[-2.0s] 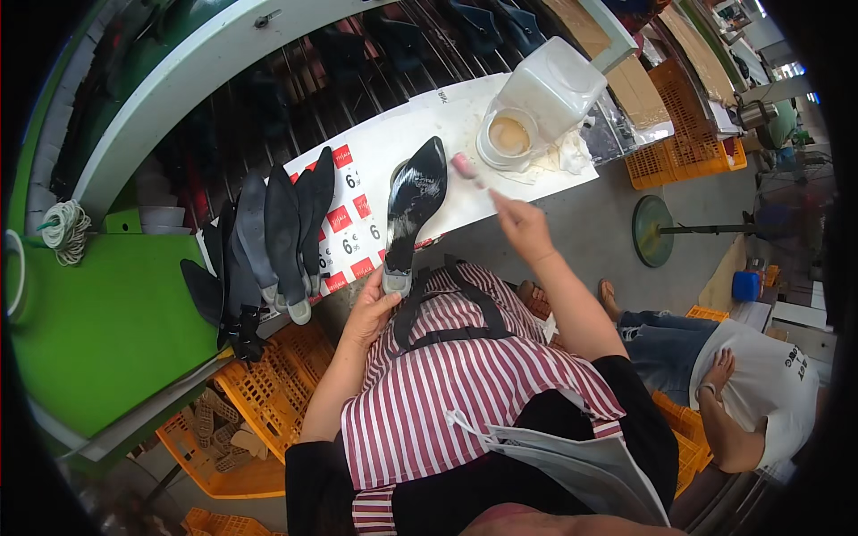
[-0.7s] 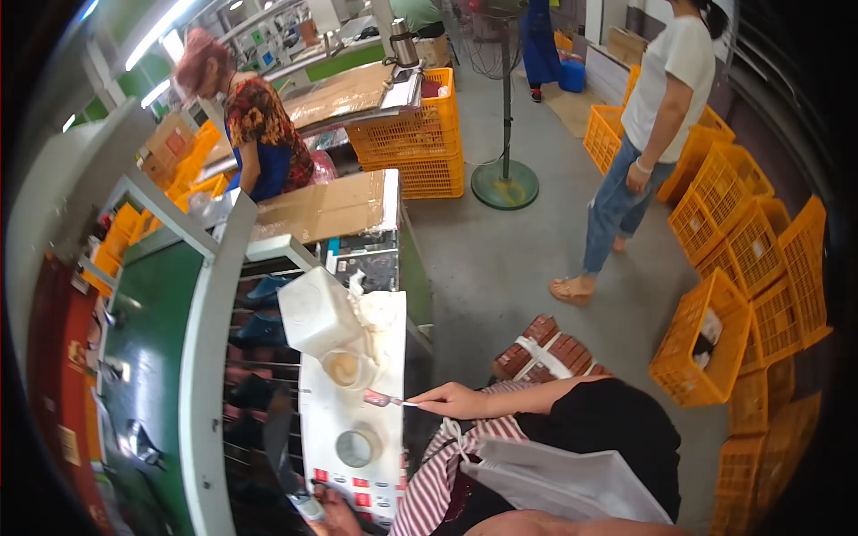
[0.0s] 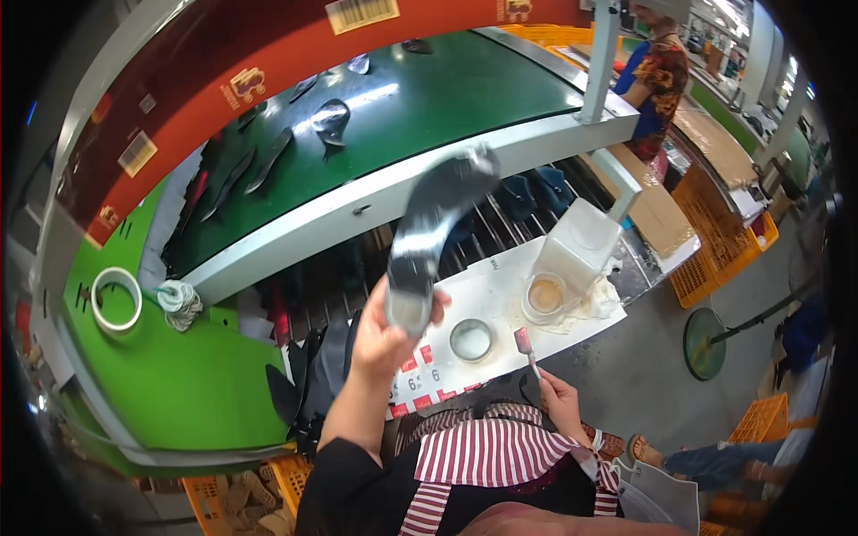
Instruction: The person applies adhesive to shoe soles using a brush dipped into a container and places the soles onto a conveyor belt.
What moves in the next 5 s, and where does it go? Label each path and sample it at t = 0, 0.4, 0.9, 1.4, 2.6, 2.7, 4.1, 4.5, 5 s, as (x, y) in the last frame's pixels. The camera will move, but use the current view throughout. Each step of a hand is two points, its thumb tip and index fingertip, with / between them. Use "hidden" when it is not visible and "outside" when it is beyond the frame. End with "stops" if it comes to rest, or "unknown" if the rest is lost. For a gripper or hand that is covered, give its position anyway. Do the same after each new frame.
pink adhesive brush: (530, 354) (530, 348) (523, 342) (531, 328) (548, 307) stops
black pointed shoe sole: (429, 230) (360, 112) hidden hidden hidden hidden hidden hidden (590, 181)
dark gray pointed shoe sole: hidden hidden hidden (333, 364) (450, 355) (450, 356) hidden (460, 355) (459, 355)
left hand: (398, 336)/(419, 266) (370, 113)/(367, 114) (357, 126)/(357, 120) (377, 411)/(347, 400) (433, 403)/(435, 379) (435, 406)/(437, 380) unknown
right hand: (541, 383)/(536, 369) (542, 379)/(537, 367) (539, 374)/(532, 361) (547, 358)/(542, 346) (559, 322)/(559, 317) (559, 322)/(559, 317) (558, 327)/(552, 322) stops

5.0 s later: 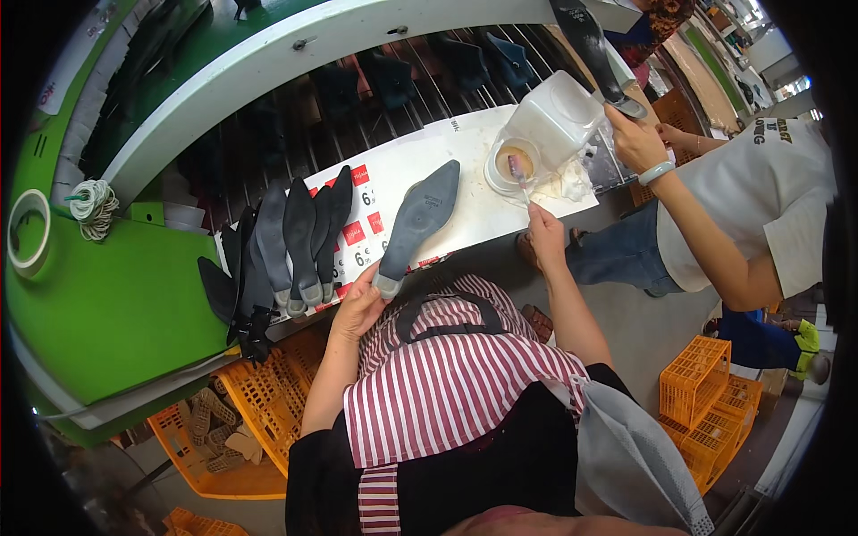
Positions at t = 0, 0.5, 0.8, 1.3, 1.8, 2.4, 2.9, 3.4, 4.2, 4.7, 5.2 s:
pink adhesive brush: (520, 180) (524, 181) (523, 184) (518, 181) (515, 181) (507, 201) (517, 184) (497, 186) (469, 172) (486, 165) (494, 193)
black pointed shoe sole: (587, 43) (587, 43) (587, 43) (587, 43) (587, 43) (604, 213) (436, 145) (411, 236) (410, 242) (404, 235) outside
dark gray pointed shoe sole: (417, 225) (417, 225) (415, 226) (351, 204) (367, 204) stops
left hand: (376, 288)/(387, 259) (374, 290)/(384, 262) (374, 291)/(384, 263) (331, 274)/(336, 244) (404, 296)/(396, 269) (656, 282)/(663, 218) (450, 179)/(514, 193) (407, 272)/(416, 264) (411, 277)/(406, 273) (404, 275)/(403, 263) outside
right hand: (532, 207)/(523, 205) (532, 208)/(524, 205) (531, 209)/(523, 208) (525, 205)/(519, 205) (523, 209)/(517, 217) (510, 207)/(503, 207) (522, 206)/(514, 206) (515, 215)/(514, 204) (488, 201)/(485, 190) (508, 197)/(506, 185) (514, 225)/(511, 213)

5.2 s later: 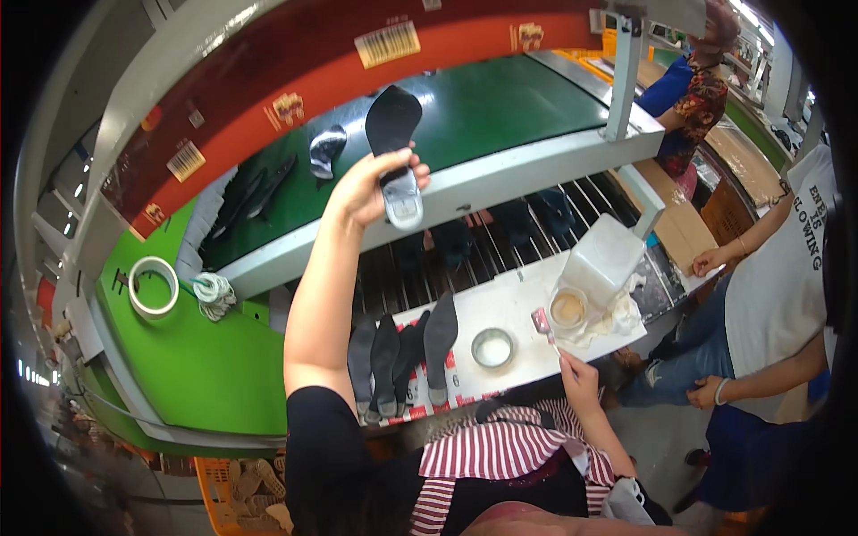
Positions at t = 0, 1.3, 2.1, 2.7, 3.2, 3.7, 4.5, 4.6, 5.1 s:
pink adhesive brush: (548, 334) (581, 320) (580, 321) (578, 320) (521, 331) (517, 331) (489, 351) (494, 338) (493, 323)
dark gray pointed shoe sole: (440, 343) (440, 343) (440, 342) (489, 359) (483, 359) stops
left hand: (402, 153)/(412, 153) (437, 362)/(419, 352) (422, 388)/(427, 370) (459, 413)/(460, 386) (453, 415)/(452, 388) (449, 412)/(448, 387) (446, 407)/(445, 383) stops
right hand: (564, 360)/(562, 350) (596, 345)/(596, 336) (591, 341)/(590, 336) (583, 343)/(582, 336) (536, 356)/(531, 344) (541, 350)/(536, 339) (519, 358)/(512, 348) (519, 347)/(514, 337) (512, 345)/(507, 335)

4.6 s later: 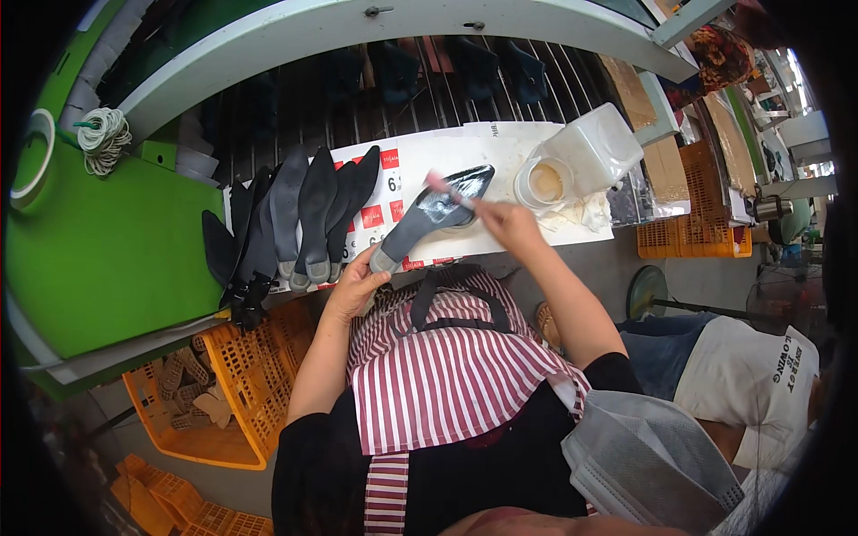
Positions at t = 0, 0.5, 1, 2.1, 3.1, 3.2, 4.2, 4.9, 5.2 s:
pink adhesive brush: (453, 194) (457, 176) (422, 241) (431, 265) (458, 237) (501, 230) (473, 212) (544, 209) (546, 222)
dark gray pointed shoe sole: (433, 213) (430, 215) (432, 213) (433, 213) (450, 219) (452, 222) (439, 225) outside outside
left hand: (388, 274)/(386, 242) (385, 273)/(387, 242) (386, 274)/(390, 242) (383, 273)/(388, 241) (423, 298)/(421, 258) (425, 298)/(421, 258) (407, 299)/(405, 263) (390, 102)/(394, 38) outside
right hand: (483, 211)/(478, 199) (477, 207)/(471, 195) (458, 252)/(448, 237) (473, 264)/(461, 253) (486, 269)/(483, 252) (513, 260)/(512, 245) (510, 231)/(507, 216) (553, 247)/(552, 232) (553, 257)/(552, 243)

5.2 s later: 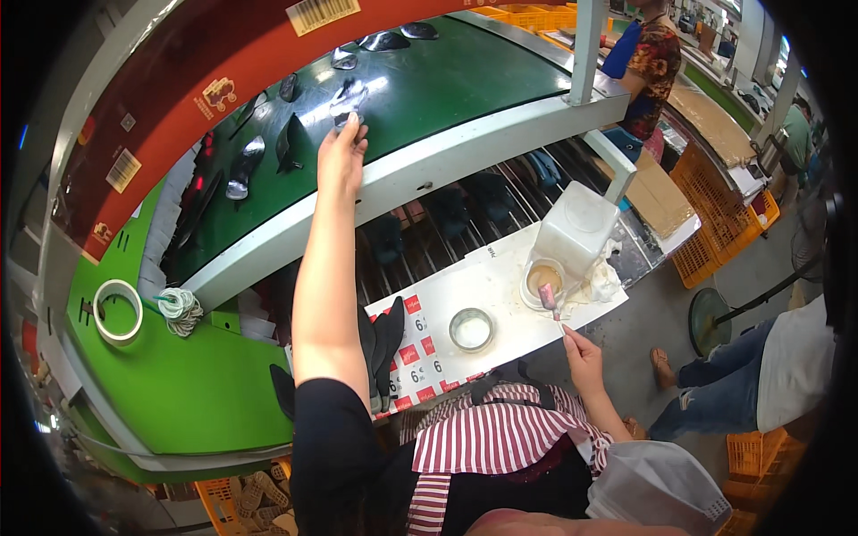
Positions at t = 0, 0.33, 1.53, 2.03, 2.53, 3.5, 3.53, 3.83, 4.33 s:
pink adhesive brush: (555, 311) (558, 298) (553, 292) stops
dark gray pointed shoe sole: (349, 105) (352, 113) (394, 112) stops
left hand: (351, 119)/(352, 119) (351, 111)/(338, 115) (429, 365)/(421, 347) (507, 366)/(511, 354) (536, 374)/(540, 367) (531, 390)/(534, 381) (528, 388)/(531, 380) stops
right hand: (566, 339)/(563, 327) (571, 328)/(569, 318) (559, 330)/(548, 317) (721, 337)/(745, 319) (772, 388)/(793, 373) (684, 371)/(700, 348) (679, 366)/(694, 341) (748, 325)/(766, 312) (579, 407)/(579, 390)

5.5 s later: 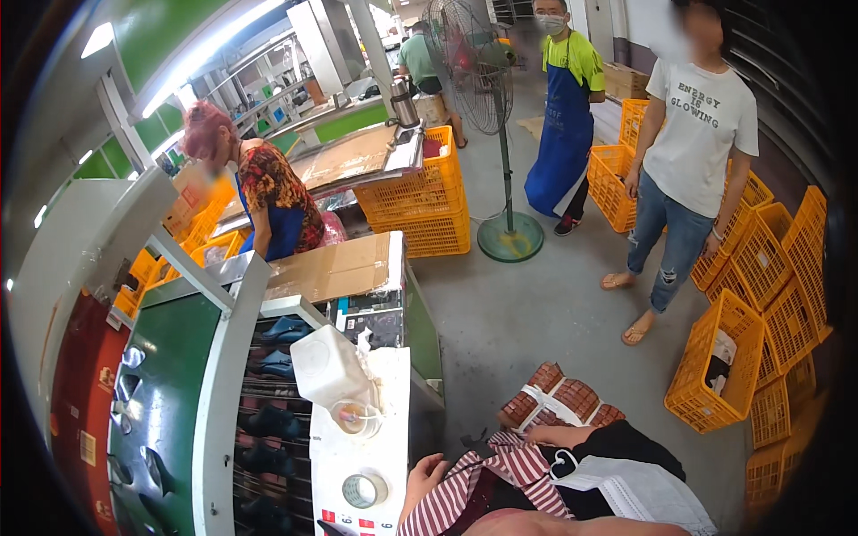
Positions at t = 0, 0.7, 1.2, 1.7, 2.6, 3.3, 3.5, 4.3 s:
small black shoe piece: hidden hidden hidden hidden hidden hidden outside (254, 533)
left hand: (439, 465)/(437, 460) (435, 482)/(429, 475) outside outside (421, 488)/(414, 480) outside outside outside
right hand: (522, 441)/(515, 439) (525, 376)/(523, 372) (486, 432)/(487, 432) (474, 463)/(469, 463) (543, 384)/(537, 383) outside outside outside/(249, 534)

